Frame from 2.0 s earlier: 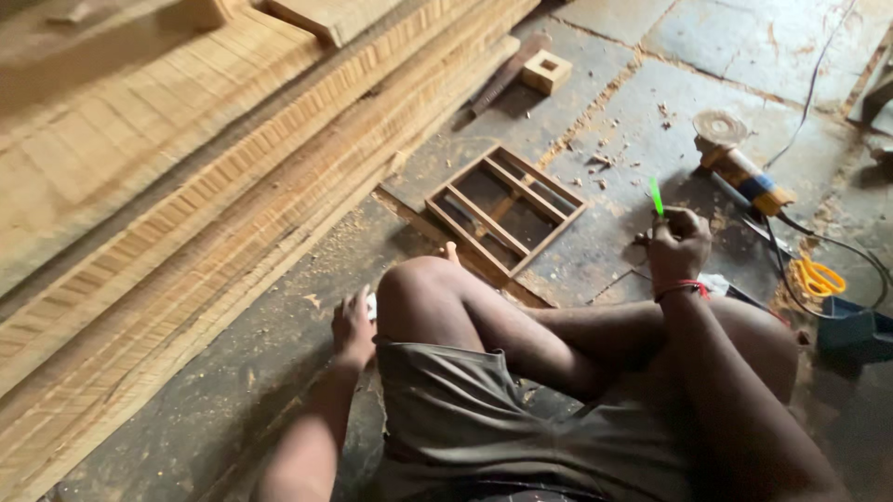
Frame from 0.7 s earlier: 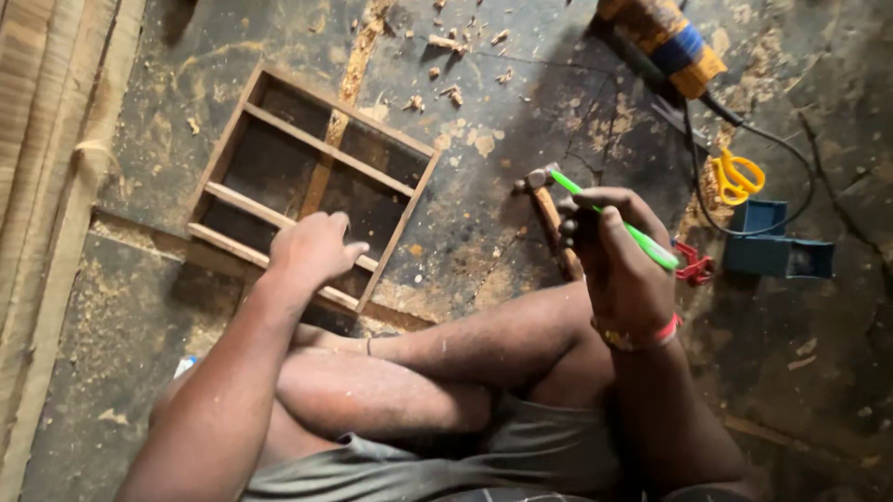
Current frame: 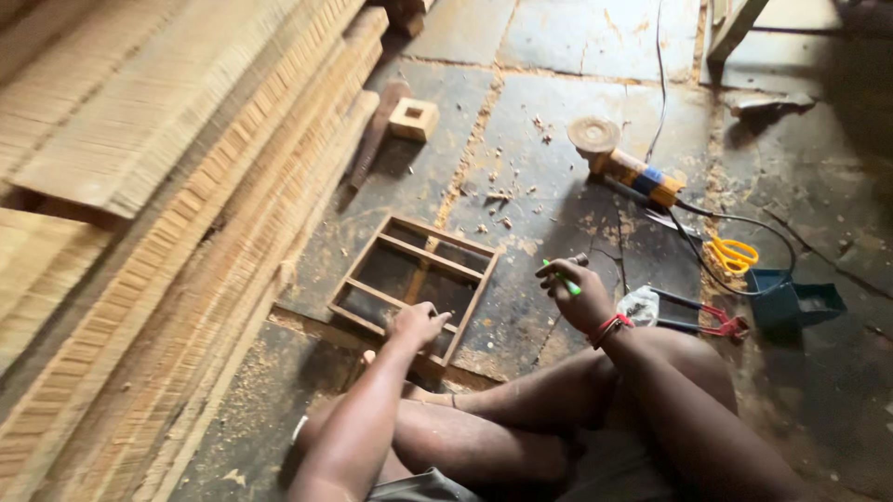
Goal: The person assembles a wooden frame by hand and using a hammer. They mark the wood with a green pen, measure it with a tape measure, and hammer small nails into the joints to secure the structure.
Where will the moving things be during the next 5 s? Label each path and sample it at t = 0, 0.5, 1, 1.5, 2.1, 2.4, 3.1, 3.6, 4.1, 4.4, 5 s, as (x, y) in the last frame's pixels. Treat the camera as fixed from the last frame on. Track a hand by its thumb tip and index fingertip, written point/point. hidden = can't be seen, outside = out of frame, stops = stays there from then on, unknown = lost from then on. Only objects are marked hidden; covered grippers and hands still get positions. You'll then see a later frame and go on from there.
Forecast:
wooden frame with crossbars: (416, 289) (412, 264) (461, 243) (473, 252) (447, 289) (466, 300) (467, 292) (474, 284) (492, 376) (515, 409) (518, 410)
green pen: (564, 279) (571, 274) (560, 291) (565, 298) (536, 302) (564, 282) (566, 280) (571, 283) (603, 409) (617, 363) (515, 271)
left hand: (450, 317)/(433, 318) (422, 295)/(419, 304) (432, 310)/(430, 297) (419, 304)/(419, 287) (379, 286)/(380, 285) (392, 288)/(396, 291) (393, 284)/(394, 285) (371, 280)/(379, 272) (397, 290)/(413, 271) (455, 314)/(463, 289) (465, 323)/(462, 277)
right hand: (552, 279)/(540, 276) (555, 264)/(543, 269) (536, 303)/(529, 279) (543, 298)/(540, 286) (521, 310)/(518, 306) (561, 268)/(544, 268) (541, 273)/(534, 273) (549, 267)/(542, 257) (582, 405)/(584, 392) (576, 345)/(568, 326) (484, 279)/(485, 278)

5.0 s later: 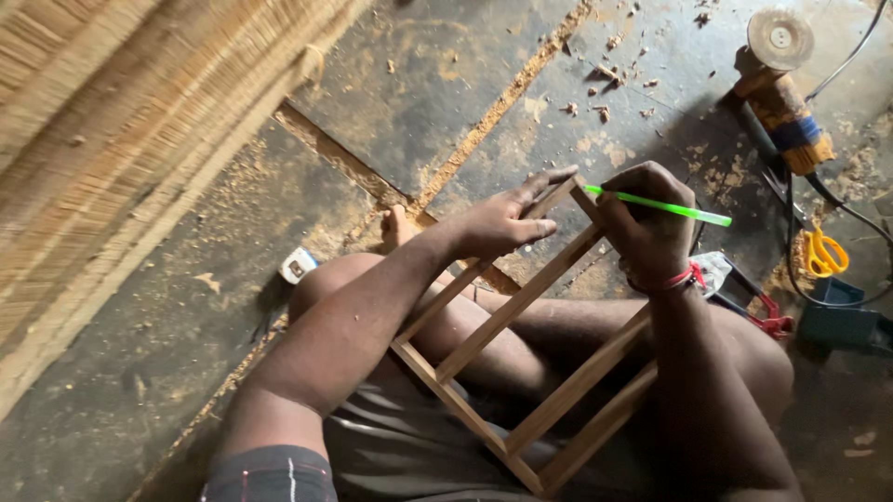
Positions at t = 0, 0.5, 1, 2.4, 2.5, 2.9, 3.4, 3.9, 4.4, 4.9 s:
green pen: (656, 205) (650, 196) (648, 195) (644, 193) (648, 193) (644, 191) (645, 191) (649, 195) (646, 189) (651, 195)
right hand: (606, 195)/(609, 194) (597, 188)/(602, 187) (599, 188)/(601, 186) (598, 186)/(598, 184) (597, 187)/(597, 185) (595, 183)/(594, 183) (599, 185)/(599, 183) stops

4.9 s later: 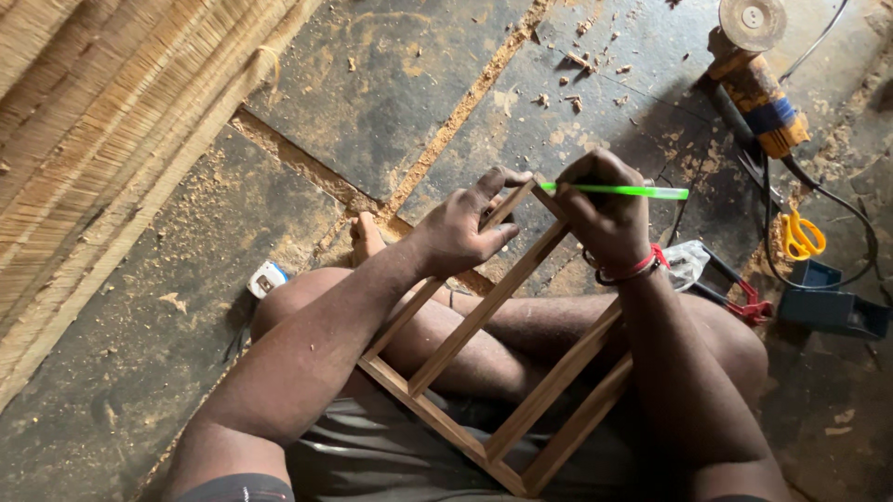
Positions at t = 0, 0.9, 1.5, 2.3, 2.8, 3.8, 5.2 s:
wooden frame with crossbars: (518, 339) (484, 296) (512, 194) (503, 172) (495, 183) (498, 178) (518, 153)
green pen: (614, 190) (684, 220) (644, 206) (649, 200) (640, 200) (631, 193) (549, 248)
left hand: (512, 232)/(524, 180) (468, 178)/(464, 182) (379, 105)/(391, 110) (414, 102)/(412, 118) (422, 122)/(420, 135) (438, 151)/(395, 115) (414, 152)/(439, 112)
right hand: (562, 186)/(563, 185) (643, 206)/(623, 229) (650, 187)/(599, 199) (617, 177)/(591, 191) (603, 190)/(588, 190) (613, 176)/(601, 167) (555, 251)/(557, 251)

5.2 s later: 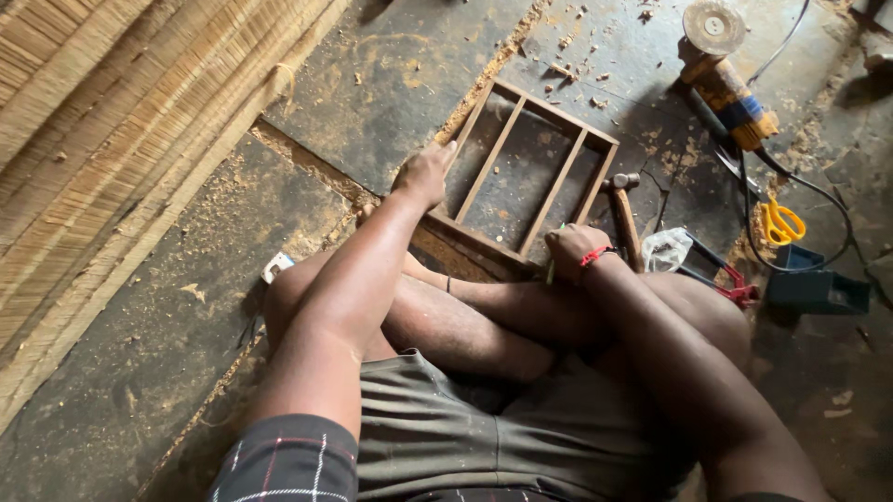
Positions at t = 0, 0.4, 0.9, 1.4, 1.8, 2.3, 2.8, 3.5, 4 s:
left hand: (430, 180)/(450, 147) (446, 166)/(451, 146) (488, 99)/(494, 71) (492, 93)/(498, 77) (488, 87)/(499, 83) (475, 98)/(492, 66) (464, 125)/(477, 85) (485, 113)/(496, 81) (456, 148)/(471, 99)

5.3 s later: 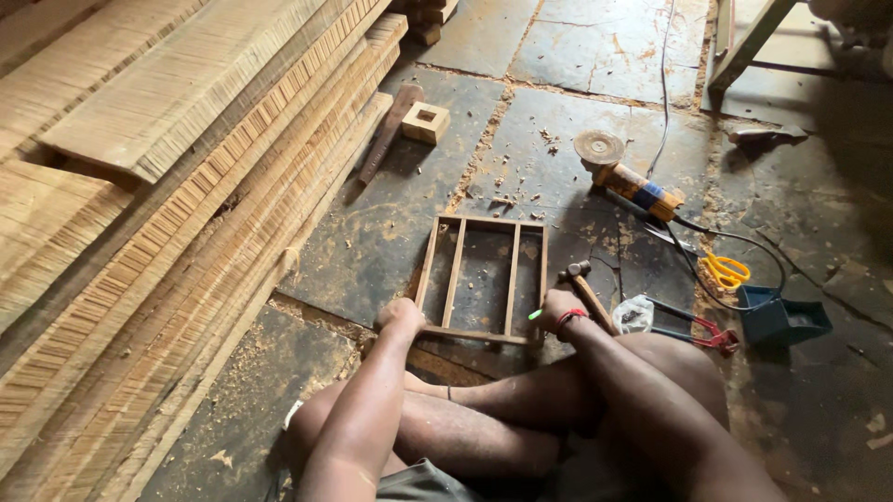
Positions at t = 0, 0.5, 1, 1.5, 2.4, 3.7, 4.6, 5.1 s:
wooden frame with crossbars: (484, 279) (482, 266) (465, 231) (478, 223) (461, 260) (481, 236) (456, 286) (472, 292)
green pen: (540, 312) (546, 300) (556, 276) (574, 271) (554, 272) (543, 258) (573, 287) (574, 315)
left hand: (422, 322)/(410, 317) (420, 304)/(411, 302) (419, 268)/(417, 275) (408, 252)/(411, 254) (349, 234)/(357, 238) (424, 289)/(406, 282) (393, 282)/(384, 267) (277, 348)/(269, 336)
right hand: (532, 320)/(547, 313) (541, 296)/(553, 292) (540, 271)/(549, 267) (554, 257)/(555, 249) (525, 268)/(546, 255) (527, 249)/(523, 251) (587, 280)/(565, 267) (571, 304)/(581, 278)

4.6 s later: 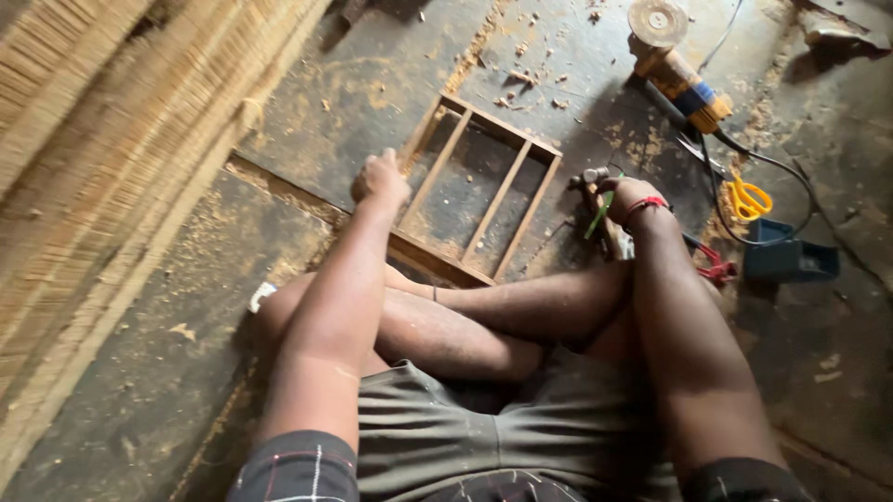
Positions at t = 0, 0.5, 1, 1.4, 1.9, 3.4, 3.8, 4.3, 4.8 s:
wooden frame with crossbars: (469, 191) (487, 199) stops
green pen: (600, 213) (596, 243) stops
white and blue tape measure: (262, 297) (262, 297) (262, 297) (292, 312) (297, 231) (379, 201) (373, 197) stops
left hand: (400, 179)/(392, 159) (267, 241)/(258, 226) (315, 367)/(310, 355) (321, 321)/(308, 310) (283, 215)/(297, 211) (387, 201)/(381, 199) (375, 198)/(377, 192) (372, 184)/(377, 188) (366, 187)/(372, 190)
right hand: (615, 207)/(594, 188) (593, 230)/(609, 204) (581, 249)/(586, 241) (595, 246)/(597, 228) (514, 265)/(517, 260) (566, 187)/(562, 176) (585, 180)/(587, 179) (590, 175)/(582, 178) (593, 183)/(589, 180)

